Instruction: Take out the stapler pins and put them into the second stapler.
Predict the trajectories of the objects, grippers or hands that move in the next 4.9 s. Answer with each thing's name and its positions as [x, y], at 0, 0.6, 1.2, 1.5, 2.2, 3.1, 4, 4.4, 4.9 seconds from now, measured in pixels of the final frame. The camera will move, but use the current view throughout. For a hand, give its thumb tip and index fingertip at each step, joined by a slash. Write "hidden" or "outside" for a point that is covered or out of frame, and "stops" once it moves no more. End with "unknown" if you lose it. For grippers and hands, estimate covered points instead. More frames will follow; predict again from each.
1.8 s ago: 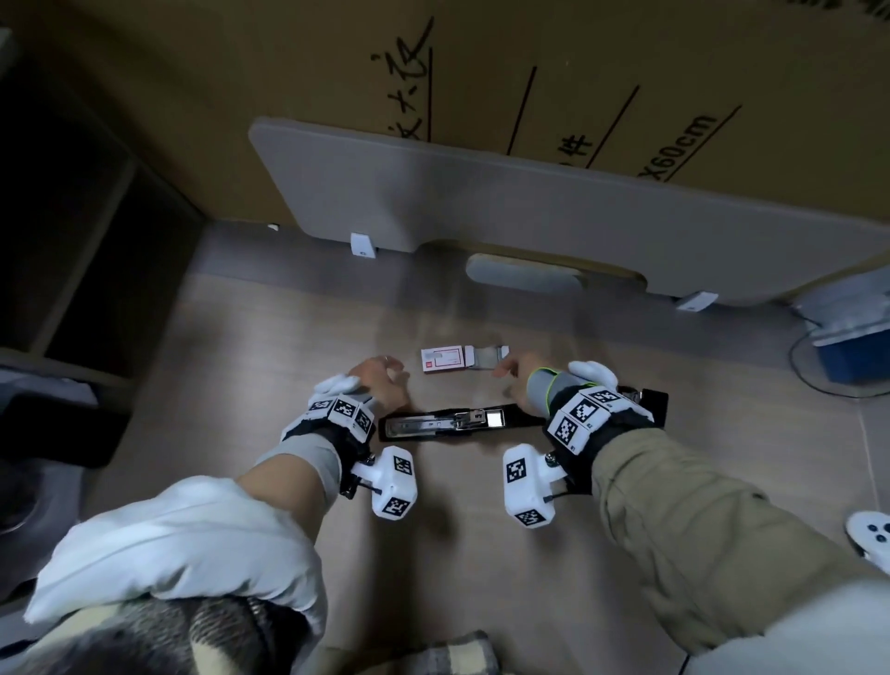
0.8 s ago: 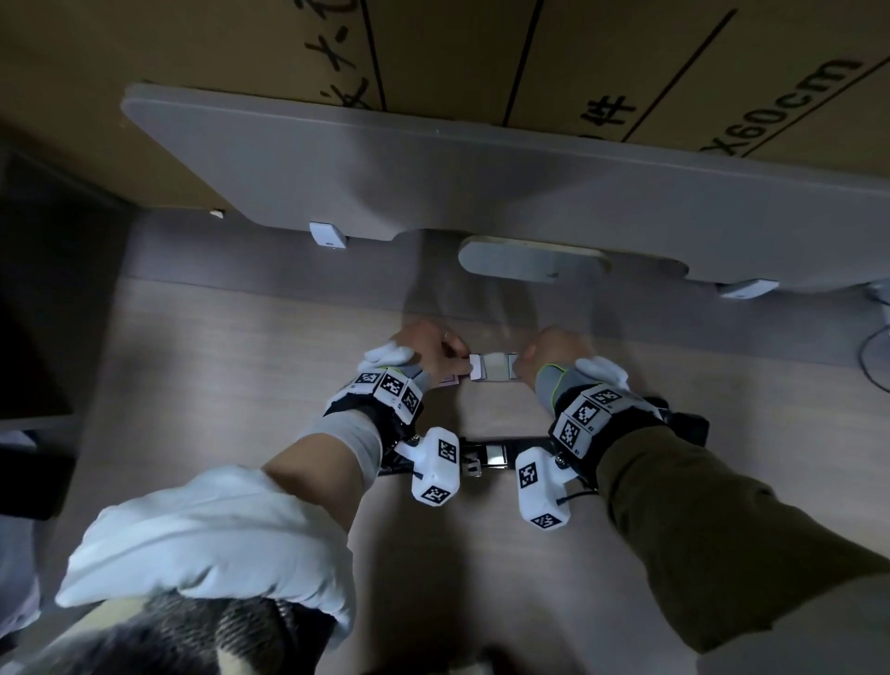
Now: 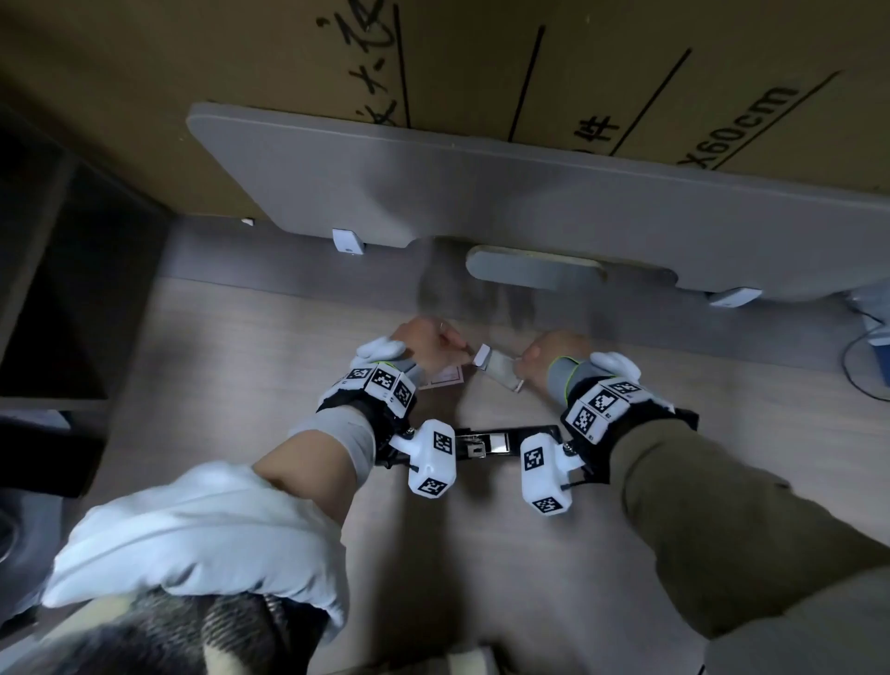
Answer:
large black stapler with gray top: [498, 444] [498, 444] [498, 444] [498, 444] [498, 444] [475, 440] [478, 444] [478, 436] [483, 433]
silver strip of staples: hidden [421, 387] [379, 440] [381, 444] [386, 456] [389, 457] [393, 442] [406, 444] [402, 461]
left hand: [472, 354]/[467, 351] [415, 380]/[417, 396] [358, 436]/[363, 435] [349, 438]/[353, 441] [327, 446]/[333, 446] [327, 442]/[329, 448] [390, 442]/[385, 440] [379, 446]/[370, 442] [398, 479]/[389, 463]
right hand: [515, 362]/[528, 359] [417, 413]/[433, 396] [393, 452]/[390, 442] [411, 450]/[404, 440] [410, 458]/[405, 447] [404, 456]/[400, 440] [392, 448]/[400, 436] [408, 450]/[400, 437] [423, 449]/[419, 442]

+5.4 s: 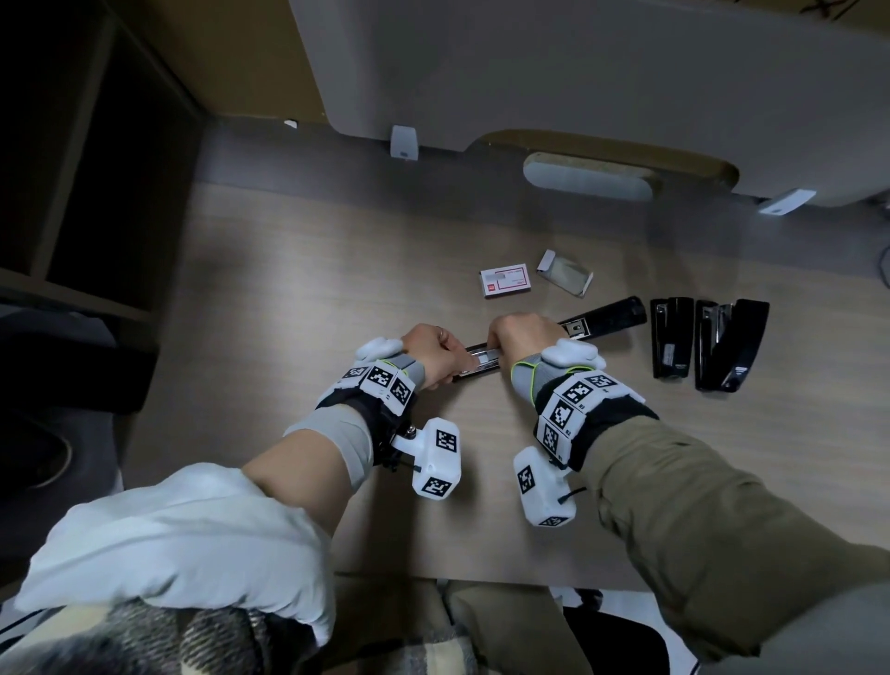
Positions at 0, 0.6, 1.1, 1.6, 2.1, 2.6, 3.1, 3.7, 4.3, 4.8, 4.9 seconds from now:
large black stapler with gray top: [556, 331] [558, 338] [488, 354] [485, 353] [499, 354] [503, 353] [550, 355] [537, 356] [500, 348] [576, 363] [612, 358]
left hand: [472, 361]/[466, 362] [467, 356]/[461, 355] [466, 346]/[456, 348] [464, 347]/[453, 349] [466, 345]/[453, 351] [460, 347]/[453, 352] [462, 343]/[464, 356] [463, 298]/[466, 342] [498, 333]/[461, 343] [522, 299]/[512, 333] [551, 302]/[539, 329]
right hand: [512, 346]/[500, 347] [494, 347]/[492, 340] [510, 341]/[507, 340] [513, 341]/[507, 337] [535, 333]/[518, 338] [527, 333]/[513, 327] [573, 305]/[604, 329] [542, 313]/[562, 342] [508, 362]/[508, 335] [573, 373]/[591, 374] [604, 360]/[624, 372]

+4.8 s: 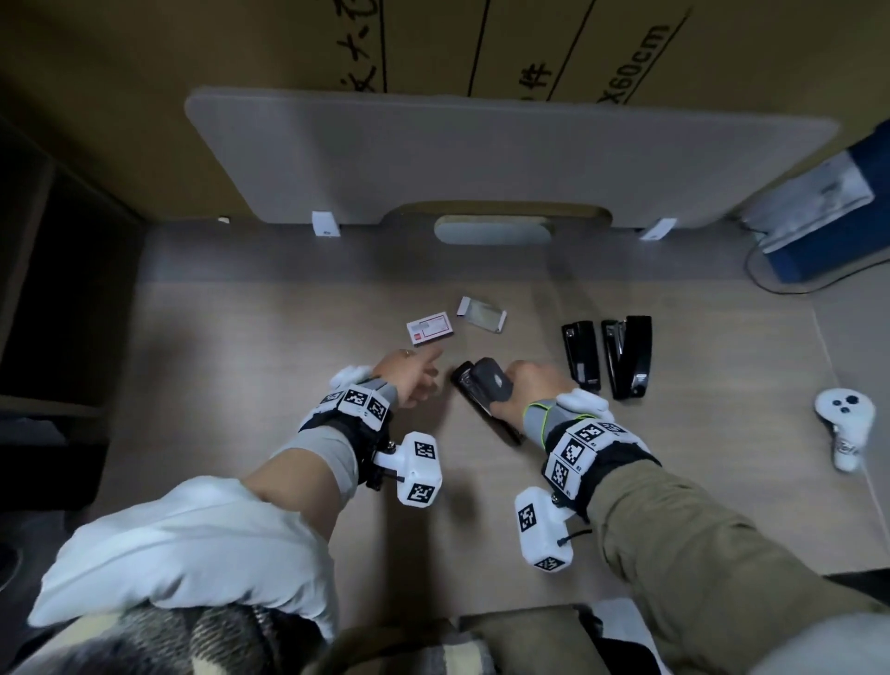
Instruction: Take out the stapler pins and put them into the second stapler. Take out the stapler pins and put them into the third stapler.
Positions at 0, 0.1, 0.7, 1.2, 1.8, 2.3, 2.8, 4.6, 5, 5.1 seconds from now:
large black stapler with gray top: [488, 392] [514, 384] [689, 315] [668, 335] stops
small black stapler: [581, 355] [581, 355] [590, 356] [578, 352] [530, 308] [396, 383] [426, 388] [464, 372] stops
left hand: [439, 343]/[438, 374] [463, 342]/[461, 367] [611, 345]/[578, 358] [594, 349]/[559, 346] [560, 297]/[493, 296] [349, 376]/[359, 370] [343, 389]/[356, 383] [370, 350]/[372, 332] stops
right hand: [491, 402]/[508, 400] [513, 386]/[534, 394] [690, 321]/[712, 323] [681, 339]/[700, 333] [532, 341]/[532, 298] [403, 366]/[417, 339] [477, 382]/[478, 365] [469, 317]/[480, 306] [474, 321]/[480, 322] [468, 322]/[478, 320]

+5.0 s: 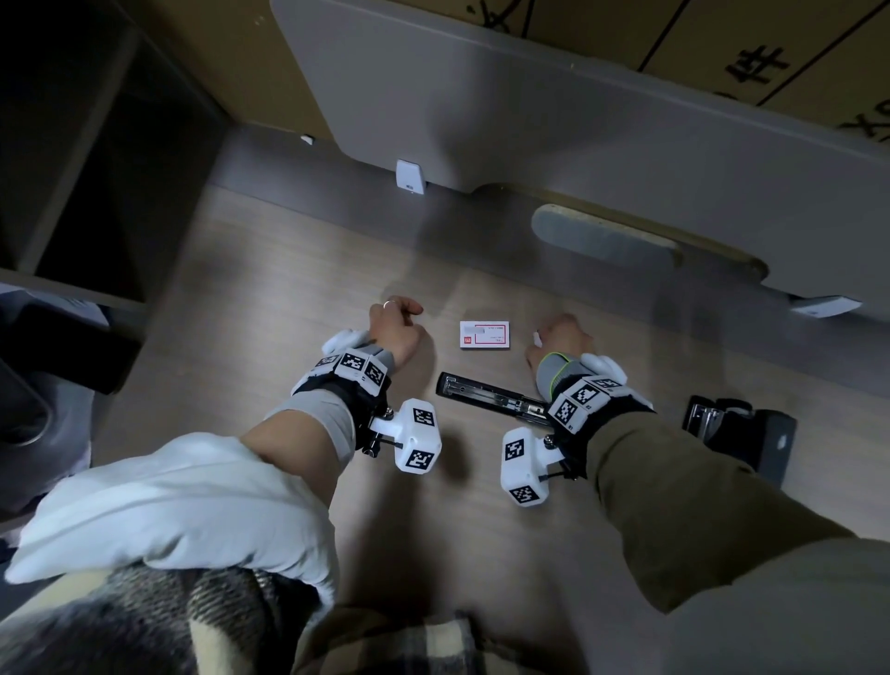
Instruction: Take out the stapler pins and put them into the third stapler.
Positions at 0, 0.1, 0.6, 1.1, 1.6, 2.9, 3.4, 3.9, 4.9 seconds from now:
cardboard staple box inner tray: [541, 337] [539, 338] [541, 333] [547, 354] stops
small black stapler: [509, 402] [509, 402] [509, 402] [509, 402] [509, 402] [509, 402] [475, 402] stops
silver strip of staples: hidden hidden hidden [508, 419] [488, 431] [483, 394] [492, 398] stops
left hand: [411, 331]/[422, 314] [412, 331]/[422, 314] [429, 336]/[437, 329] [507, 403]/[494, 403] [493, 443]/[483, 433] [446, 394]/[440, 382] [464, 394]/[463, 382] [460, 408]/[461, 393] [458, 398]/[458, 383]
right hand: [537, 342]/[544, 346] [529, 341]/[543, 341] [515, 348]/[539, 324] [516, 426]/[529, 407] [500, 436]/[499, 425] [479, 407]/[487, 394] [492, 406]/[494, 393] [493, 406]/[496, 399] [493, 411]/[496, 401]

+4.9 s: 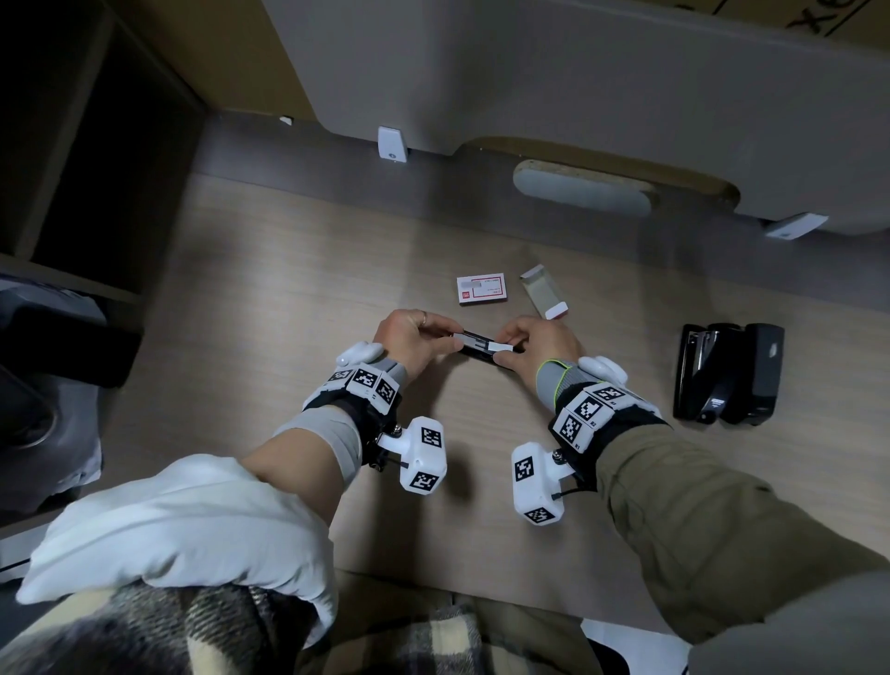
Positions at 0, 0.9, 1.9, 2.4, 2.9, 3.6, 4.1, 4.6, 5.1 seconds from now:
small black stapler: [481, 349] [480, 352] [480, 353] [478, 353] [478, 353] [478, 353] [520, 360] [524, 367] [499, 372]
silver strip of staples: [495, 347] [489, 348] [491, 354] [489, 352] [491, 353] [480, 351] [493, 353] [516, 367] hidden
left hand: [464, 346]/[462, 332] [464, 349]/[462, 336] [462, 344]/[460, 335] [462, 346]/[460, 337] [462, 345]/[460, 336] [462, 341]/[457, 338] [459, 337]/[454, 352] [499, 321]/[480, 357] [495, 331]/[479, 360]
right hand: [499, 357]/[500, 346] [497, 358]/[499, 348] [498, 364]/[500, 355] [500, 361]/[498, 353] [503, 360]/[500, 353] [513, 351]/[500, 348] [579, 373]/[575, 347] [560, 380]/[557, 357] [512, 389]/[509, 368]

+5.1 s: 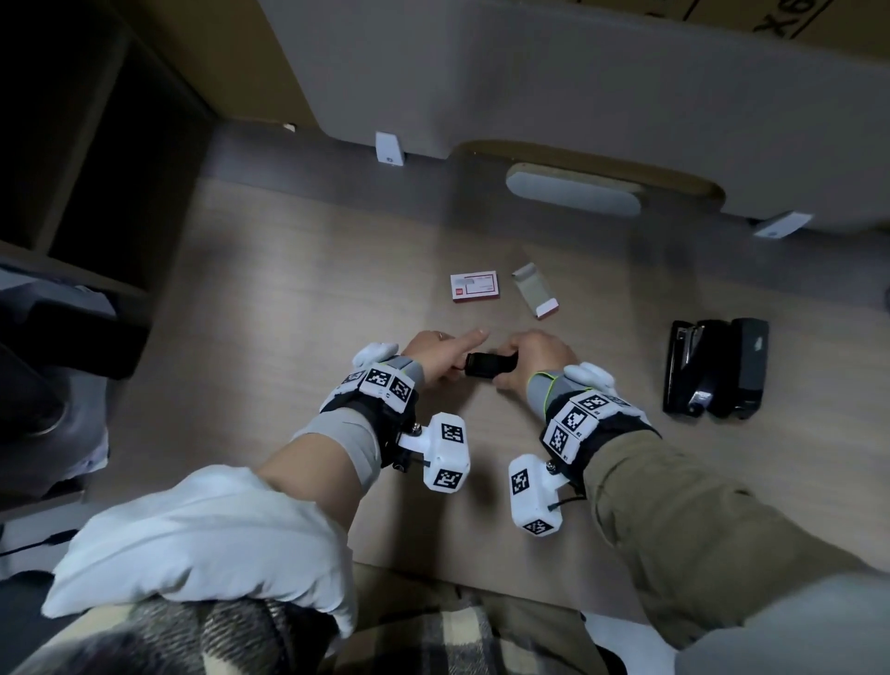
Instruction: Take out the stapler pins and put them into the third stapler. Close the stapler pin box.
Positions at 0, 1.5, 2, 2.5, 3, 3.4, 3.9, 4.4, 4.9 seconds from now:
red and white staple box sleeve: [474, 285] [474, 285] [474, 285] [474, 285] [474, 286] [475, 279] [481, 293] [488, 305] [480, 310]
cardboard staple box inner tray: [535, 290] [535, 290] [535, 290] [535, 290] [530, 283] [518, 291] [514, 299] [512, 303] [506, 311]
small black stapler: [489, 365] [630, 363] [661, 361] [662, 356] stops
left hand: [485, 324]/[470, 353] [666, 343]/[639, 333] [685, 327]/[664, 338] [605, 297]/[601, 311] [471, 307]/[460, 267] [476, 293]/[476, 269] [478, 313]/[480, 285] [480, 318]/[483, 297] [479, 329]/[481, 298]
right hand: [503, 381]/[499, 361] [683, 363]/[686, 344] [720, 350]/[747, 354] [652, 326]/[699, 270] [525, 315]/[548, 273] [532, 308]/[513, 280] [519, 306]/[511, 282] [515, 304]/[519, 289] [512, 311]/[522, 318]

